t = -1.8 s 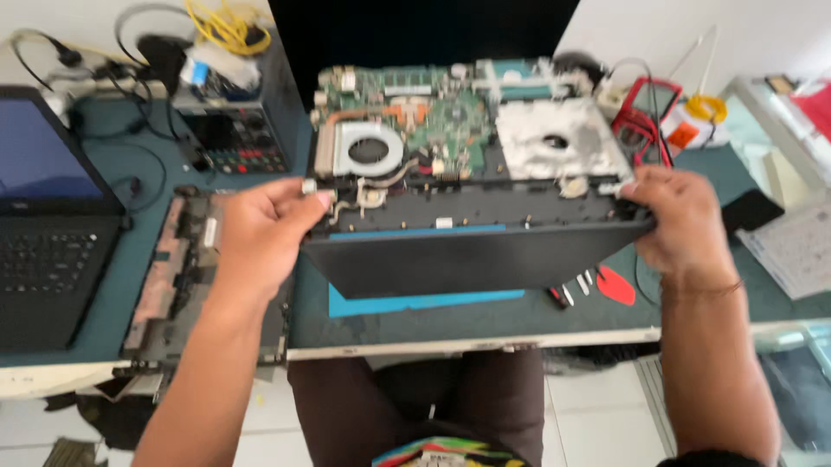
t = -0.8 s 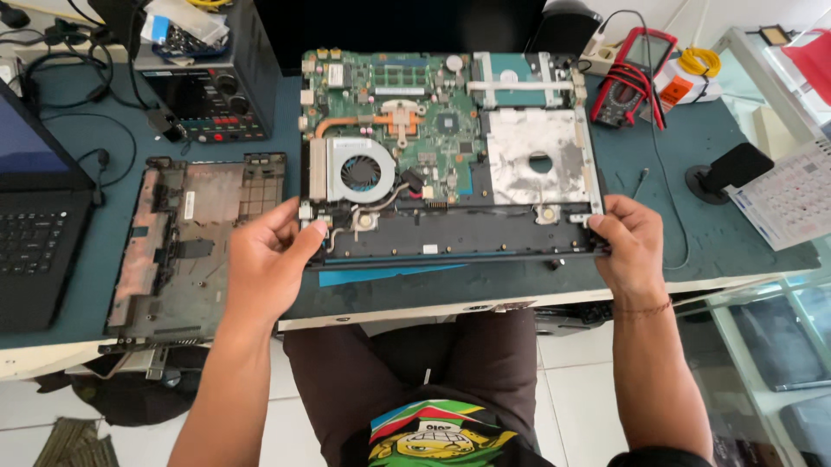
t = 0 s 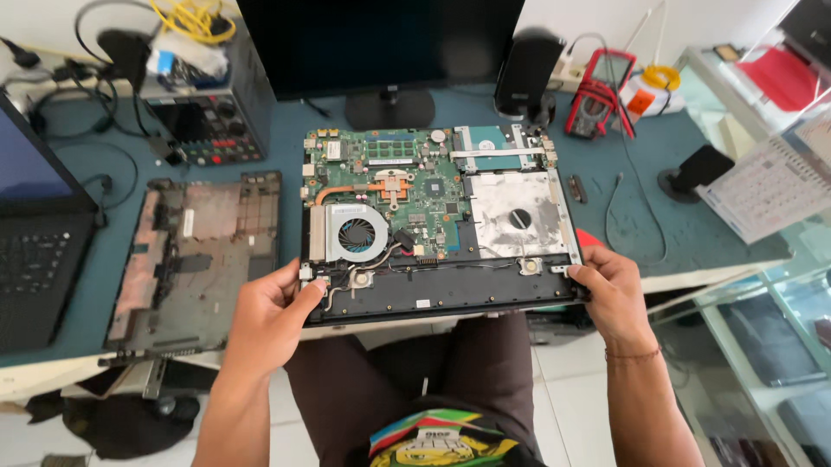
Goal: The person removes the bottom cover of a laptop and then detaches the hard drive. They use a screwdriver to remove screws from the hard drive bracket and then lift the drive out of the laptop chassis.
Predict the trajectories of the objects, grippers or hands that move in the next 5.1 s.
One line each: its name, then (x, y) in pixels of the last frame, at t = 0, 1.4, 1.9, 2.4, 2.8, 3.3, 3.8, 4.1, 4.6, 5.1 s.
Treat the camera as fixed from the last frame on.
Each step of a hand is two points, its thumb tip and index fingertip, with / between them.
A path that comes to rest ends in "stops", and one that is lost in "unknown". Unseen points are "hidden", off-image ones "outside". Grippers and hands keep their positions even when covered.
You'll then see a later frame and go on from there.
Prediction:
left hand: (317, 289)/(315, 264) (321, 307)/(316, 292) (323, 295)/(313, 272) (319, 298)/(305, 274) (323, 301)/(301, 263) (326, 302)/(301, 261) (327, 299)/(302, 258) (324, 301)/(300, 258) stops
right hand: (576, 269)/(575, 267) (573, 290)/(570, 279) (576, 288)/(573, 269) (571, 290)/(569, 270) (566, 274)/(553, 251) (572, 294)/(567, 265) (573, 289)/(569, 262) (576, 286)/(571, 257) stops

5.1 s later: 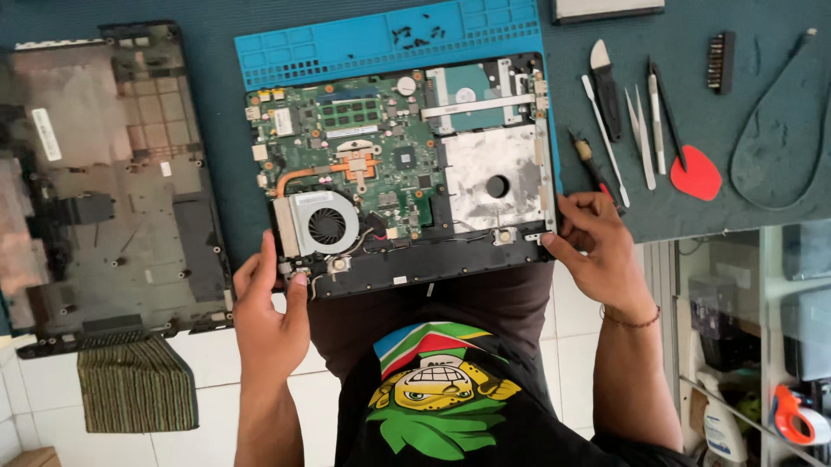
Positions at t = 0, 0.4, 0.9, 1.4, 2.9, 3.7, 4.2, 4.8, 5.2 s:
black and red screwdriver: (590, 163) (590, 163) (590, 163) (590, 163) (587, 195) (658, 84) (637, 33) (629, 25) (616, 57)
left hand: (296, 279)/(264, 240) (334, 270)/(307, 241) (545, 272)/(546, 257) (554, 262)/(553, 245) (525, 263)/(518, 242) (521, 163)/(519, 142) (542, 103)/(528, 69) (533, 116)/(530, 77) (530, 102)/(527, 94)
right hand: (548, 239)/(559, 199) (549, 234)/(559, 198) (595, 232)/(603, 210) (610, 197)/(631, 184) (613, 191)/(624, 167) (703, 81)/(712, 65) (644, 23)/outside (622, 15)/outside (596, 57)/(613, 22)

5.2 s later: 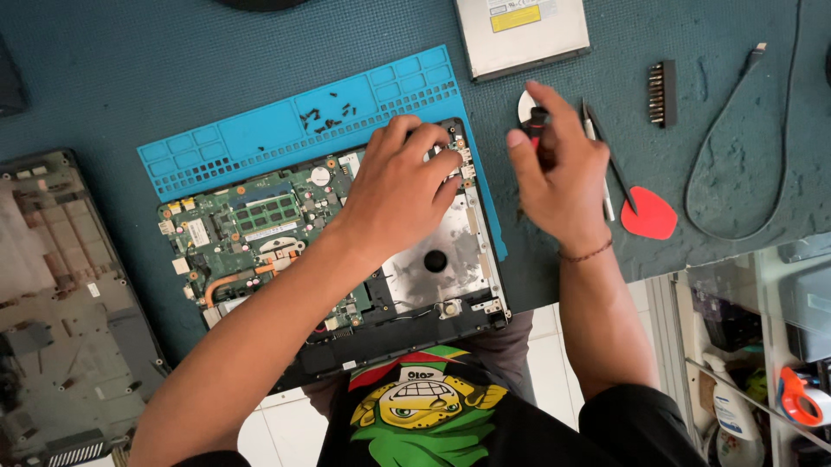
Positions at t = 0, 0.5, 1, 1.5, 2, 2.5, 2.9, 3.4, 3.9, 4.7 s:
black and red screwdriver: (535, 134) (507, 159) (511, 187) (516, 222) stops
left hand: (457, 175)/(455, 166) (456, 175)/(450, 167) (454, 179)/(441, 173) (442, 179)/(439, 165) (444, 178)/(441, 170) (445, 175)/(437, 174) (445, 172)/(437, 172) stops
right hand: (515, 133)/(530, 90) (493, 164)/(509, 121) (467, 179)/(462, 166) (460, 171)/(462, 163) (463, 171)/(469, 164) (461, 170)/(465, 160) (464, 172)/(472, 164) (468, 169)/(481, 163) (464, 171)/(470, 158) (468, 173)/(474, 160)

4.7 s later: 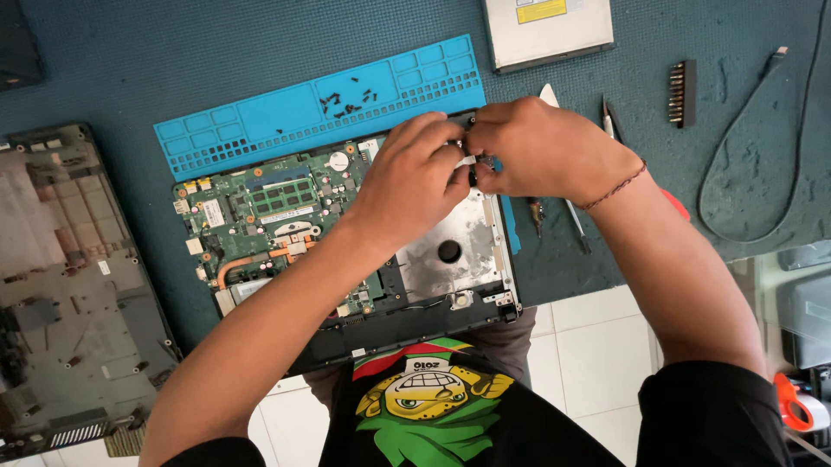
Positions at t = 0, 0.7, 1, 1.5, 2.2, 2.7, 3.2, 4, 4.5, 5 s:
black and red screwdriver: (536, 210) (533, 192) (532, 185) (570, 124) (535, 103) (507, 117) (508, 116) (522, 136) (508, 120) (506, 123)
left hand: (466, 163)/(458, 158) (461, 166)/(452, 159) (459, 170)/(451, 158) (478, 181)/(472, 138) (483, 181)/(473, 139) (473, 183)/(469, 143) (482, 184)/(471, 140) (538, 134)/(532, 111) (476, 192)/(457, 138) (484, 182)/(468, 132)
right hand: (486, 165)/(493, 152) (486, 172)/(497, 177) (528, 162)/(534, 150) (548, 144)/(568, 137) (515, 121)/(514, 111) (482, 135)/(498, 112) (493, 128)/(492, 116) (537, 151)/(544, 85) (494, 110)/(525, 99) (482, 122)/(521, 99)

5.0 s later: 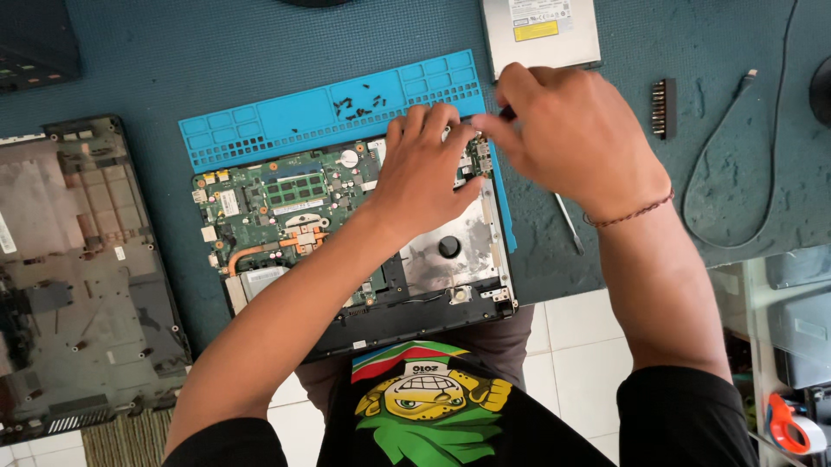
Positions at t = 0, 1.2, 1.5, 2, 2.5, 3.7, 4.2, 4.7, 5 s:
black and red screwdriver: (504, 115) (507, 110) (500, 116) (510, 108) (510, 117) (496, 128) (517, 114) (526, 114) (555, 125)
right hand: (482, 120)/(518, 100) (492, 120)/(514, 94) (498, 125)/(503, 105) (497, 109)/(520, 95) (507, 114)/(509, 112) (509, 134)/(492, 118) (496, 113)/(523, 95) (517, 107)/(520, 91) (563, 104)/(572, 103)

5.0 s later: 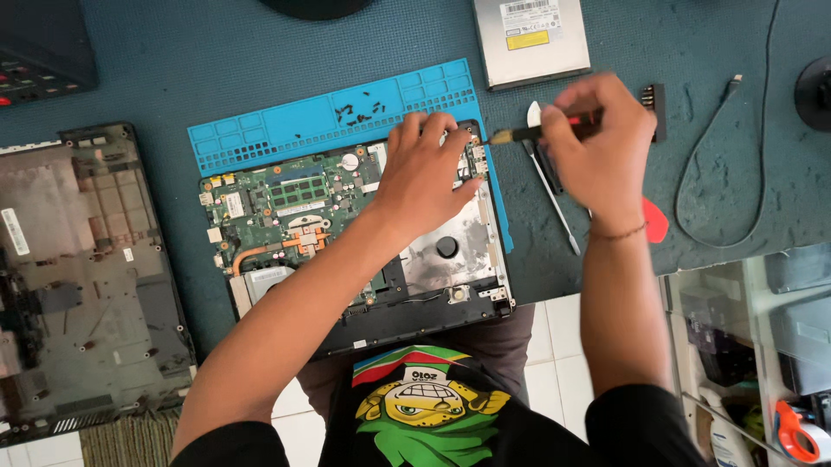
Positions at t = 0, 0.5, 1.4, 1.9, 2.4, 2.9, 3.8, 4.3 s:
black and red screwdriver: (545, 128) (512, 217) (494, 231) (493, 244) (492, 256) (531, 237) (545, 238) (545, 238)
left hand: (479, 182)/(465, 142) (447, 234)/(446, 210) (442, 230)/(443, 229) (457, 232)/(455, 230) (454, 232)/(449, 221) (462, 238)/(465, 200) (482, 185)/(483, 145) (490, 190)/(479, 165)
right hand: (552, 109)/(561, 108) (522, 202)/(536, 202) (507, 209)/(517, 214) (495, 219)/(507, 221) (482, 233)/(505, 236) (511, 214)/(517, 208) (518, 184)/(528, 173) (493, 170)/(485, 159)

